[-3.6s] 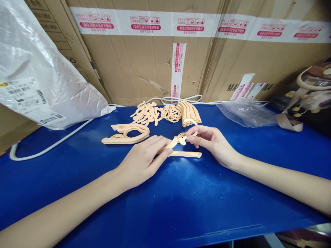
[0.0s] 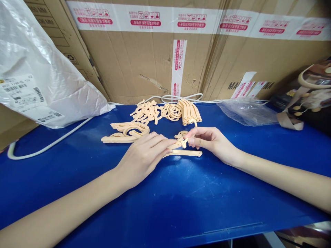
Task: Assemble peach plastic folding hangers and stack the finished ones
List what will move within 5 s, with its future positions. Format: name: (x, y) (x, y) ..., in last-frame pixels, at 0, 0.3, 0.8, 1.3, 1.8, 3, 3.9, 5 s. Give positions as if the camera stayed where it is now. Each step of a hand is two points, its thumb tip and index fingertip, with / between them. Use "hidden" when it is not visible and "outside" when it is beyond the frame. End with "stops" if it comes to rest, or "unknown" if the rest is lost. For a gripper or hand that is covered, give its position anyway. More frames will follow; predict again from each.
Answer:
peach plastic hanger hook: (193, 131) (194, 130) (194, 130) (195, 129) (196, 130) (197, 130) (194, 130) (168, 127)
peach curved hanger arm: (170, 147) (170, 147) (172, 148) (172, 148) (171, 146) (156, 142) (149, 151) (147, 164)
peach curved hanger arm: (182, 152) (182, 152) (182, 152) (182, 152) (182, 152) (182, 152) (182, 152) (178, 160)
left hand: (170, 150)/(177, 144) (169, 151)/(177, 144) (169, 152)/(178, 144) (169, 152)/(177, 144) (171, 151)/(177, 144) (167, 151)/(176, 142) (173, 154)/(174, 154) (172, 142)/(168, 151)
right hand: (187, 142)/(186, 142) (188, 142)/(186, 142) (188, 144)/(186, 144) (188, 142)/(187, 144) (187, 140)/(187, 143) (185, 140)/(183, 143) (185, 154)/(175, 149) (180, 163)/(180, 159)

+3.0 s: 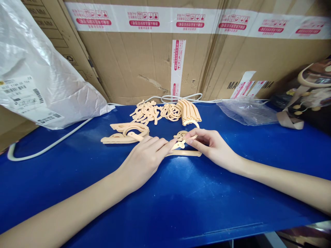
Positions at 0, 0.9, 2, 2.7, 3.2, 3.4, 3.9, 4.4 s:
peach plastic hanger hook: (196, 130) (193, 130) (167, 127) (167, 126) (170, 129) (173, 132) (170, 130) (170, 129)
peach curved hanger arm: (155, 143) (148, 151) (147, 164) (146, 167) (147, 170) (146, 172) stops
peach curved hanger arm: (182, 152) (182, 152) (178, 160) (189, 157) (190, 155) (190, 153) (189, 159) (189, 158)
left hand: (167, 151)/(176, 142) (172, 155)/(174, 154) (171, 142)/(168, 151) (171, 144)/(171, 143) (173, 144)/(175, 144) (175, 147)/(176, 149) (176, 148)/(171, 153) (175, 148)/(169, 153)
right hand: (185, 140)/(183, 143) (185, 154)/(175, 149) (180, 163)/(180, 159) (184, 163)/(190, 160) (184, 159)/(190, 157) (184, 158)/(192, 156) (183, 162)/(193, 161) (183, 161)/(197, 162)

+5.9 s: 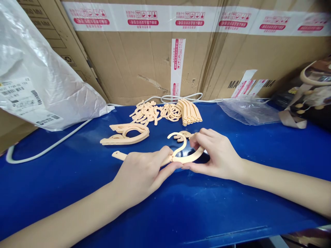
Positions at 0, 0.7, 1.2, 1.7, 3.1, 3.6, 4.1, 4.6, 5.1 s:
peach plastic hanger hook: (182, 138) (190, 147) (184, 150) (186, 145) (185, 145) (183, 145) (190, 141) (194, 136) (193, 136)
peach curved hanger arm: (142, 160) (165, 166) (178, 159) (185, 159) (187, 160) (187, 165) (190, 164) (191, 154) (191, 157)
peach curved hanger arm: (195, 156) (191, 131) (179, 141) (187, 143) (184, 142) (184, 141) (192, 135) (196, 129) (196, 129)
small peach hanger clip: (187, 134) (187, 134) (187, 134) (187, 134) (158, 131) (157, 130) (157, 132) (172, 151) (170, 156)
left hand: (178, 163)/(168, 163) (182, 174)/(179, 163) (174, 160)/(173, 156) (172, 160)/(176, 160) (158, 133)/(162, 139) (160, 131)/(159, 144) (159, 132)/(159, 148) (172, 154)/(167, 165) (175, 164)/(165, 166)
right hand: (181, 168)/(193, 151) (193, 145)/(190, 150) (194, 146)/(189, 154) (196, 136)/(195, 132) (183, 163)/(182, 160) (184, 170)/(182, 166) (186, 167)/(184, 163) (186, 159)/(182, 154) (186, 163)/(184, 156)

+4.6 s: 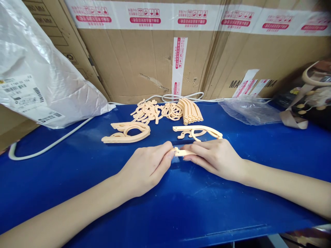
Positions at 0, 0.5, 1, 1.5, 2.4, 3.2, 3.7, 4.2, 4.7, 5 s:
peach plastic hanger hook: (195, 134) (195, 135) (195, 134) (194, 138) (193, 138) (192, 138) (187, 130) (185, 133) (183, 127) (185, 127)
peach curved hanger arm: (192, 153) (192, 156) (192, 157) (192, 157) (192, 157) (192, 161) (188, 148) (191, 157) (188, 175) (189, 175)
peach curved hanger arm: (198, 127) (198, 128) (197, 127) (195, 131) (195, 133) (194, 131) (187, 124) (185, 126) (187, 123) (189, 123)
small peach hanger clip: (173, 149) (171, 155) (171, 157) (172, 159) (170, 161) (174, 161) (171, 168) (168, 175) (165, 183) (166, 172)
left hand: (173, 152)/(168, 163) (176, 162)/(166, 165) (178, 160)/(167, 165) (173, 158)/(165, 162) (175, 161)/(162, 164) (177, 159)/(169, 169) (174, 150)/(167, 163) (179, 168)/(164, 168) (177, 162)/(179, 159) (176, 161)/(179, 149)
right hand: (187, 157)/(183, 152) (187, 161)/(185, 155) (187, 161)/(185, 155) (186, 162)/(194, 163) (185, 162)/(191, 163) (185, 166)/(190, 165) (196, 142)/(198, 138) (194, 139)/(190, 135) stops

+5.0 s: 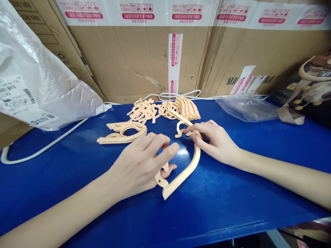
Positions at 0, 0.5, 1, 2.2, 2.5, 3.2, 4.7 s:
peach plastic hanger hook: (180, 126) (182, 121) (182, 119) (182, 117) (179, 122) (173, 139) (176, 147)
peach curved hanger arm: (185, 174) (181, 169) (181, 166) (178, 150) (179, 151) (173, 156) (160, 145)
peach curved hanger arm: (185, 121) (186, 116) (188, 113) (190, 112) (185, 116) (177, 134) (189, 159)
small peach hanger clip: (162, 172) (168, 165) (167, 158) hidden hidden (161, 139) (168, 136)
left hand: (172, 161)/(175, 149) (167, 162)/(180, 163) (165, 149)/(181, 154) (167, 155)/(168, 155) (166, 156)/(169, 156) (166, 159)/(171, 156) (164, 152)/(163, 153)
right hand: (191, 136)/(185, 135) (190, 134)/(186, 134) (189, 134)/(186, 133) (187, 135)/(185, 134) (186, 139)/(183, 136) (185, 154)/(182, 149) (186, 168)/(186, 164)

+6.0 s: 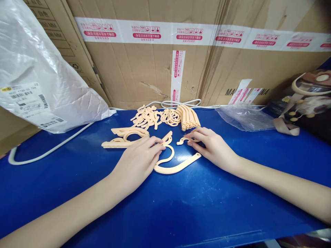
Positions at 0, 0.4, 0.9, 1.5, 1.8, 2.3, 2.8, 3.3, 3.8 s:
peach curved hanger arm: (159, 146) (159, 143) (159, 142) (158, 138) (160, 138) (161, 138) (165, 141) (168, 142) (170, 144)
peach curved hanger arm: (179, 167) (174, 165) (174, 163) (170, 154) (171, 154) (173, 156) stops
small peach hanger clip: (189, 139) (188, 136) (192, 138) (188, 142) (190, 144) (193, 147) (191, 150) stops
left hand: (160, 150)/(166, 149) (164, 154)/(170, 149) (175, 167)/(177, 163) (168, 158)/(167, 162) (170, 159)/(168, 160) (172, 161)/(174, 161) (172, 162)/(171, 165) (173, 162)/(175, 163) (172, 162)/(180, 155)
right hand: (189, 142)/(184, 139) (191, 139)/(188, 139) (195, 134)/(192, 137) (190, 143)/(191, 150) (191, 145)/(190, 149) (187, 152)/(189, 154) (188, 154)/(193, 155) (190, 154)/(194, 153) (189, 153)/(190, 147)

